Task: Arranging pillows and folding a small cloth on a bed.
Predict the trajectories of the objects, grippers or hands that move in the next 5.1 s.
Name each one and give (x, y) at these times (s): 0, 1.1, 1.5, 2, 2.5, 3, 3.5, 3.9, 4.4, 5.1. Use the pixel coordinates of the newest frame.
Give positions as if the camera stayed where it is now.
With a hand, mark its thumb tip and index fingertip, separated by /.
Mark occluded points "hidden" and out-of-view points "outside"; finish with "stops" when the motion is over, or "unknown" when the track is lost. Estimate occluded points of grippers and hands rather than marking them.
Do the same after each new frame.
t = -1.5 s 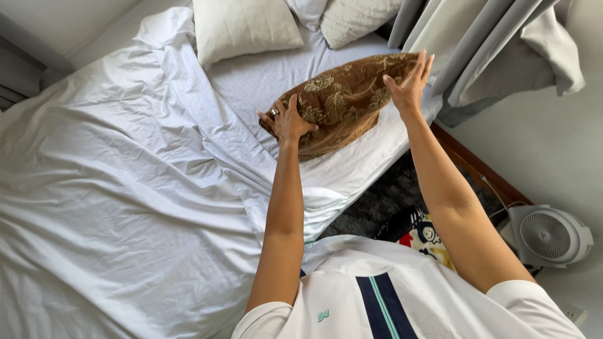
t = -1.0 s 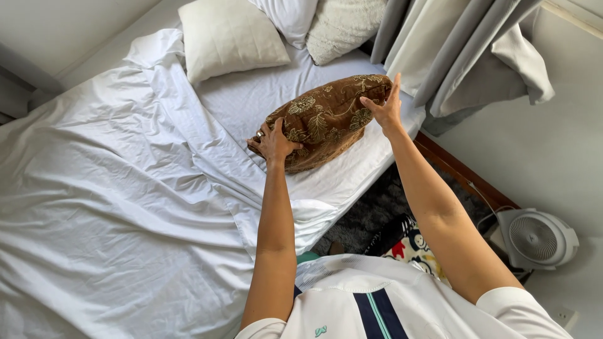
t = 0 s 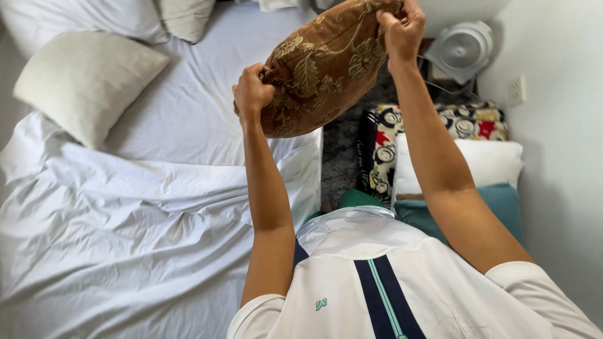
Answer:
brown floral cushion: (320, 71) (552, 163) (515, 173) stops
left hand: (279, 91)/(273, 77) (506, 143)/(525, 141) (485, 167)/(490, 158) (472, 96)/(459, 81) (377, 51)/(363, 45) (303, 11)/(292, 9) (218, 5)/(208, 7) (180, 13)/(170, 16) outside outside
right hand: (379, 11)/outside outside (567, 177)/(581, 179) (586, 106)/(579, 96) (495, 50)/(481, 42) outside outside outside outside outside

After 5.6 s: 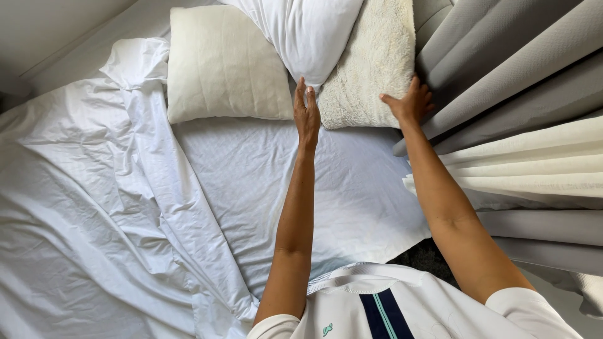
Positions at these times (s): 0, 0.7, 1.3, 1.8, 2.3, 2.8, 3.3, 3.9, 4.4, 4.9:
fluffy cream cushion: (373, 71) (325, 146) (323, 180) (333, 163) (333, 171) (327, 185) (345, 241) outside outside outside
left hand: (310, 87)/(301, 76) (313, 94)/(282, 74) (274, 135)/(261, 111) (321, 174)/(298, 137) (315, 178)/(294, 153) (299, 197)/(287, 179) (310, 228)/(311, 218) outside/(383, 322) outside outside
right hand: (382, 98)/(412, 79) (337, 154)/(333, 145) (356, 169)/(325, 161) (367, 134)/(361, 125) (362, 170)/(360, 140) (368, 203)/(357, 184) (387, 273)/(379, 256) outside outside unknown

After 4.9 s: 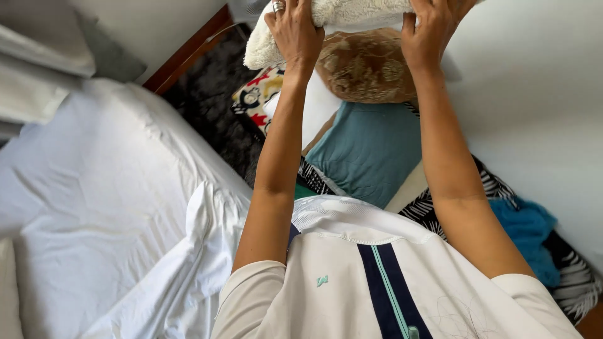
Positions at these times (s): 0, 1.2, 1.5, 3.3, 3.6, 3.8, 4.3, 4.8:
fluffy cream cushion: (353, 14) (374, 47) (374, 47) (374, 47) (374, 47) (374, 47) hidden hidden
left hand: (306, 26)/outside (350, 76)/(349, 68) (345, 46)/(333, 36) outside outside outside outside outside

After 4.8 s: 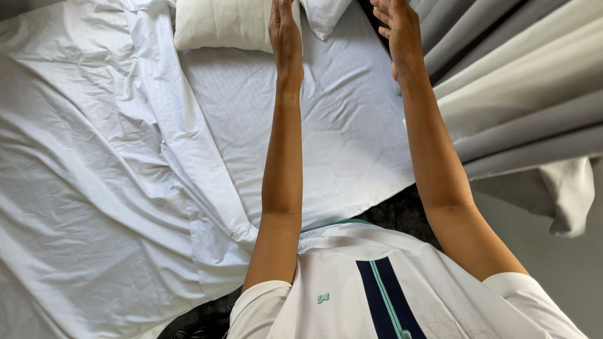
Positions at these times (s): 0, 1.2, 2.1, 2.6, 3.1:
large white pillow: (325, 14) (325, 14) outside (306, 3) (297, 16)
left hand: outside outside outside (289, 10)/(285, 1) (279, 56)/(281, 47)
right hand: outside outside (311, 49)/(308, 52) (292, 67)/(294, 72) outside

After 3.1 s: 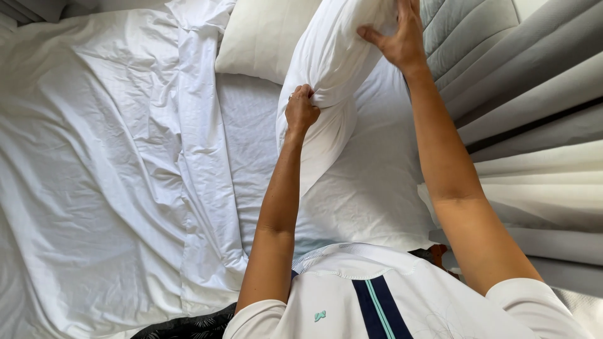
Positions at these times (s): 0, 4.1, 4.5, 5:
large white pillow: (330, 80) outside outside outside
left hand: (306, 108)/(310, 100) outside outside outside
right hand: (358, 29)/outside outside outside outside

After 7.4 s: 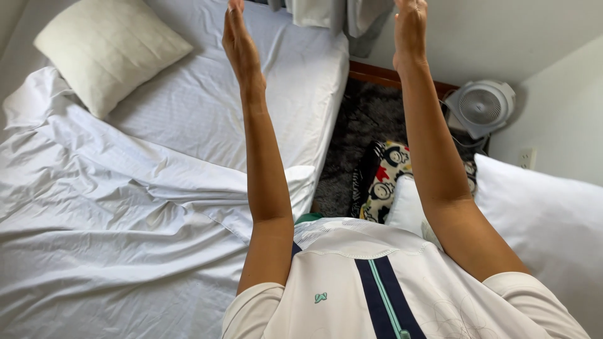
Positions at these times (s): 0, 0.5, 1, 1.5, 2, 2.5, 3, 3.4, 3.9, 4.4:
smooth cream square cushion: (108, 49) (108, 49) (108, 49) (108, 49) (108, 49) (108, 49) (108, 49) (128, 58) (97, 34) outside
left hand: (232, 8)/outside (99, 56)/(106, 43) (58, 84)/(63, 72) (82, 59)/(86, 58) (96, 49)/(98, 53) (103, 43)/(104, 48) (119, 52)/(121, 57) (122, 60)/(126, 65) (111, 65)/(107, 73) (76, 18)/(76, 17)

